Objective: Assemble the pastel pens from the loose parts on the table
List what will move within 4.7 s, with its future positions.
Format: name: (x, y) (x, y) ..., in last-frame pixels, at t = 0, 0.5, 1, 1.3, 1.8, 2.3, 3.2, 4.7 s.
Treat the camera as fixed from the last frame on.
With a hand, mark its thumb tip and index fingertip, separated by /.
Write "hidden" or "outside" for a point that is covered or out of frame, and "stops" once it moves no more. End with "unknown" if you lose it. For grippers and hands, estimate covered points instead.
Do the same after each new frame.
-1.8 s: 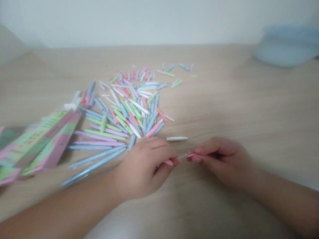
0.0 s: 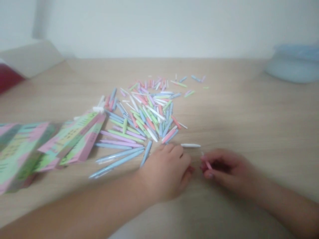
pink upper pen barrel: hidden hidden hidden hidden (136, 122) (141, 100) (197, 166) (217, 158)
thin pink pen clip: (208, 165) (207, 167) (206, 170) (203, 174) (204, 173) (203, 169) (226, 177) (208, 164)
left hand: (190, 169)/(184, 169) (192, 164)/(186, 163) (151, 117)/(147, 104) (127, 121)/(132, 118) (134, 123)/(139, 121) (142, 110)/(138, 110) (190, 167)/(193, 163) (189, 173)/(194, 165)
right hand: (204, 174)/(201, 165) (203, 177)/(201, 169) (202, 178)/(199, 172) (201, 184)/(197, 178) (201, 182)/(196, 174) (204, 178)/(196, 167) (235, 185)/(218, 177) (219, 160)/(212, 146)

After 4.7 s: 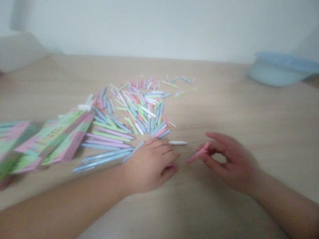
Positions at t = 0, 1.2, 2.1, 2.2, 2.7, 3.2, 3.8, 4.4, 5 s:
pink upper pen barrel: (200, 153) (198, 159) (181, 153) (180, 152) (179, 151) (179, 148) (177, 138) (198, 172) (161, 169)
thin pink pen clip: (192, 159) (188, 165) (171, 152) (170, 151) (170, 148) (170, 147) (167, 136) hidden hidden
left hand: (175, 168)/(180, 160) (179, 171)/(182, 156) (171, 157)/(176, 149) (169, 155)/(173, 147) (166, 153)/(169, 140) (167, 152)/(166, 146) (160, 141)/(166, 129) (181, 185)/(191, 182) (161, 196)/(166, 186)
right hand: (202, 155)/(196, 142) (203, 159)/(204, 152) (193, 151)/(187, 156) (193, 150)/(188, 155) (192, 153)/(191, 155) (192, 150)/(192, 152) (192, 148)/(190, 148) (187, 152)/(185, 149) (185, 159)/(180, 157)

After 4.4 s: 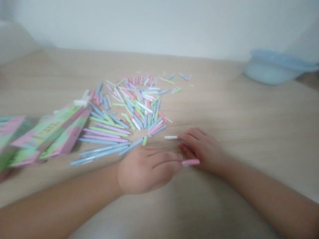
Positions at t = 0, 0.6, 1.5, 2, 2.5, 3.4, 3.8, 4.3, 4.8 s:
pink upper pen barrel: (189, 162) (156, 161) (162, 151) (154, 138) (114, 111) (115, 112) (116, 99) (142, 87) (152, 93)
left hand: (173, 173)/(183, 171) (156, 185)/(161, 176) (150, 160)/(152, 154) (150, 160)/(152, 155) (151, 161)/(153, 155) (151, 160)/(152, 155) (151, 160)/(153, 154) stops
right hand: (181, 146)/(179, 143) (179, 152)/(175, 150) (163, 154)/(163, 154) (156, 140)/(151, 141) (112, 119)/(117, 114) (119, 121)/(122, 117) (111, 108)/(120, 108) (129, 86)/(139, 100) (139, 87)/(150, 107)

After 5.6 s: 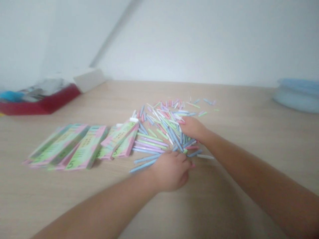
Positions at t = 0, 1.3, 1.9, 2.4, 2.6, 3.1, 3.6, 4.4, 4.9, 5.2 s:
pink upper pen barrel: (181, 121) (174, 123) (172, 129) (177, 126) (179, 125) outside (209, 164) (180, 127) (173, 123) (170, 123)
white ink refill: hidden hidden hidden hidden hidden (222, 230) (202, 158) (178, 125) (171, 121) (168, 120)
white tapered pen barrel: (205, 157) (205, 157) (205, 157) (205, 157) (205, 157) (217, 209) (206, 168) (199, 138) stops
right hand: (179, 122)/(181, 126) (172, 123)/(174, 124) (170, 130)/(175, 130) (170, 129)/(171, 128) (180, 124)/(181, 119) (227, 227)/(210, 206) (204, 161)/(197, 156) (177, 128)/(182, 130) (171, 123)/(173, 123) (169, 123)/(173, 123)

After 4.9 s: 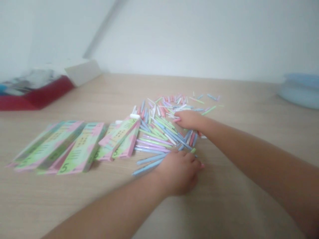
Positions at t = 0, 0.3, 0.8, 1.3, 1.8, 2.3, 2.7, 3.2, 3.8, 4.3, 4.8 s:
pink upper pen barrel: (176, 119) (174, 120) (172, 120) (172, 116) (245, 186) (237, 189) (243, 189) (223, 190) (220, 196) (225, 206) (221, 211)
white ink refill: (174, 118) (171, 117) (183, 128) (202, 145) (233, 173) (225, 179) (231, 178) (216, 181) (217, 185) (213, 183) (208, 183)
left hand: (199, 173)/(200, 168) (200, 173)/(199, 168) (200, 173)/(199, 168) (200, 173)/(199, 168) (200, 170)/(199, 167) (216, 191)/(224, 185) (213, 187)/(215, 185) (221, 198)/(218, 191) (213, 189)/(212, 186) (209, 185)/(210, 187) (209, 186)/(207, 188)
right hand: (175, 120)/(177, 120) (173, 120)/(177, 119) (170, 120)/(172, 119) (171, 118)/(173, 115) (220, 175)/(226, 182) (217, 191)/(221, 194) (232, 188)/(241, 195) (221, 188)/(226, 191) (217, 194)/(222, 194) (218, 194)/(209, 185) (218, 201)/(213, 197)

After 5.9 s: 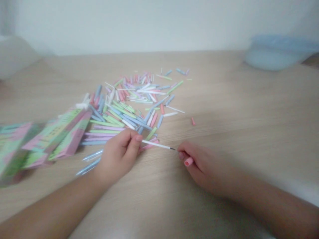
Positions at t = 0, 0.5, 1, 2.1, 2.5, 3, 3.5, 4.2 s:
pink tapered pen barrel: (150, 145) (150, 145) (150, 145) (150, 145) (153, 144) (155, 145) (159, 152) (151, 143)
pink upper pen barrel: (189, 161) (192, 156) (192, 156) (188, 163) (195, 148) (197, 147) (195, 162) (194, 144)
white ink refill: (158, 145) (158, 144) (157, 144) (167, 153) (173, 141) (175, 142) (171, 151) (165, 139)
left hand: (140, 137)/(136, 146) (139, 136)/(136, 145) (140, 136)/(136, 145) (152, 153)/(151, 155) (152, 149)/(146, 149) (152, 148)/(150, 146) (155, 155)/(156, 150) (147, 146)/(151, 145)
right hand: (187, 160)/(185, 163) (185, 154)/(188, 161) (185, 154)/(187, 161) (182, 160)/(178, 162) (190, 147)/(190, 152) (193, 146)/(193, 151) (182, 159)/(171, 150) (191, 149)/(192, 152)

